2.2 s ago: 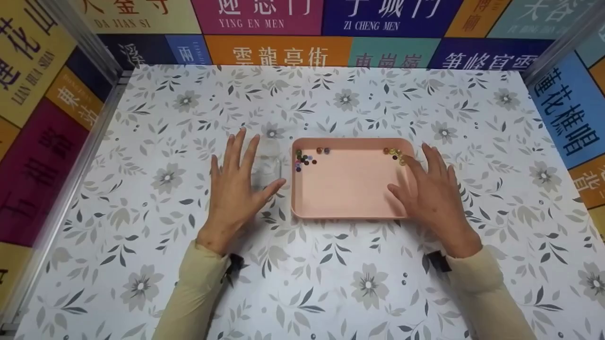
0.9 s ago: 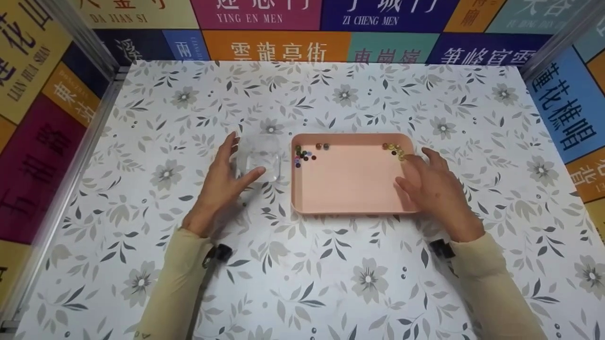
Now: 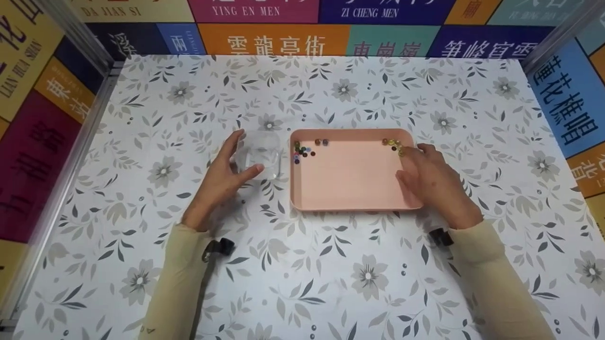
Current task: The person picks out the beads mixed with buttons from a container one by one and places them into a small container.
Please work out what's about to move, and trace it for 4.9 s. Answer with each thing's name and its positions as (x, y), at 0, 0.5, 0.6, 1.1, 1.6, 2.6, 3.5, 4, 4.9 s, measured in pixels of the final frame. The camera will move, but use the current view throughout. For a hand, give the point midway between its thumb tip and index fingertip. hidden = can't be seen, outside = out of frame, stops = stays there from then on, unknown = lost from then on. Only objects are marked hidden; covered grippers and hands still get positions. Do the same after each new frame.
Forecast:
yellow bead: (402, 158) (402, 160) (403, 161) (405, 163) (404, 161) (402, 152) (397, 150) (394, 149) (380, 151)
right hand: (406, 157) (407, 160) (407, 161) (410, 161) (408, 162) (408, 149) (402, 147) (399, 147) (385, 147)

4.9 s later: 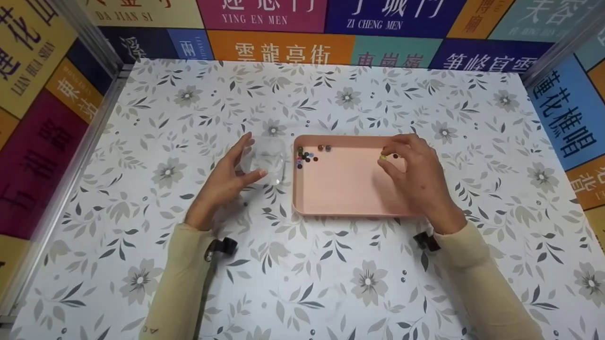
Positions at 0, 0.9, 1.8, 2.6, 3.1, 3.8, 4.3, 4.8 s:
yellow bead: (382, 158) (376, 155) (367, 157) (357, 156) (354, 155) (349, 154) (346, 155) (342, 156)
right hand: (387, 154) (380, 153) (370, 156) (361, 154) (358, 153) (353, 153) (350, 151) (345, 153)

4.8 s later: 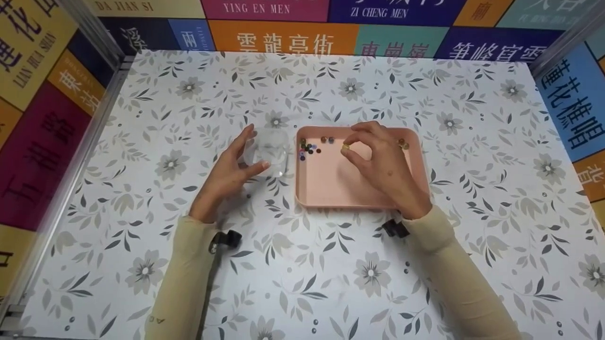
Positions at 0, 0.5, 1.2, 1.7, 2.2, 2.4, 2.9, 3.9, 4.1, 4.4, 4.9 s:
yellow bead: (345, 147) (338, 147) (329, 149) (324, 150) (320, 152) (318, 153) (315, 153) (309, 155) (307, 156) stops
right hand: (348, 144) (343, 145) (332, 146) (326, 147) (323, 150) (321, 151) (319, 152) (314, 153) (312, 153) stops

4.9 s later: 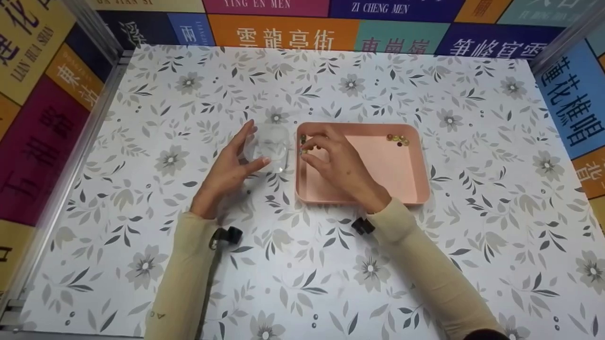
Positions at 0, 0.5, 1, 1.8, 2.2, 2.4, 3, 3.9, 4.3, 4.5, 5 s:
yellow bead: (304, 152) (300, 152) (297, 151) (289, 152) (286, 152) (284, 152) (281, 152) hidden hidden hidden hidden
right hand: (308, 150) (303, 150) (301, 149) (293, 149) (291, 149) (288, 149) (285, 150) (288, 149) (300, 144) (310, 141) (342, 132)

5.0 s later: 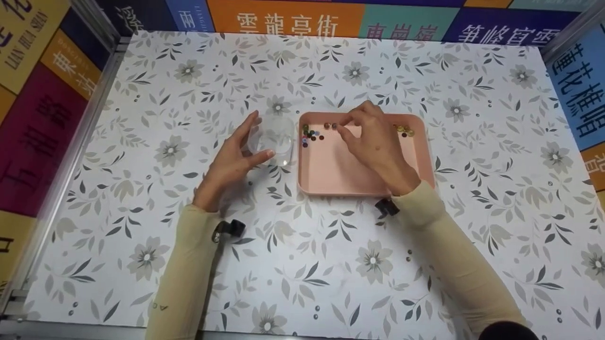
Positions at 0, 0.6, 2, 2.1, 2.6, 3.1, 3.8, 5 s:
pinkish-orange bead: (411, 132) hidden hidden hidden (411, 136) (409, 139) (410, 129) (413, 120)
right hand: (345, 122) (397, 124) (416, 134) (416, 135) (415, 136) (414, 139) (416, 127) (418, 118)

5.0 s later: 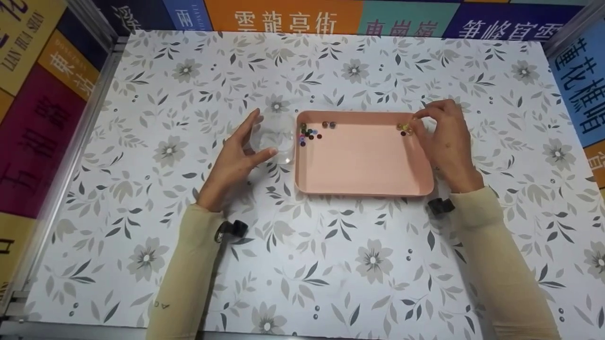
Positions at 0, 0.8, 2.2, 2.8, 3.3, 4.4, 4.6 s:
pinkish-orange bead: (413, 118) (405, 116) (386, 121) (379, 122) (370, 125) (355, 127) (352, 128)
right hand: (418, 116) (409, 114) (390, 119) (383, 120) (375, 122) (358, 125) (357, 125)

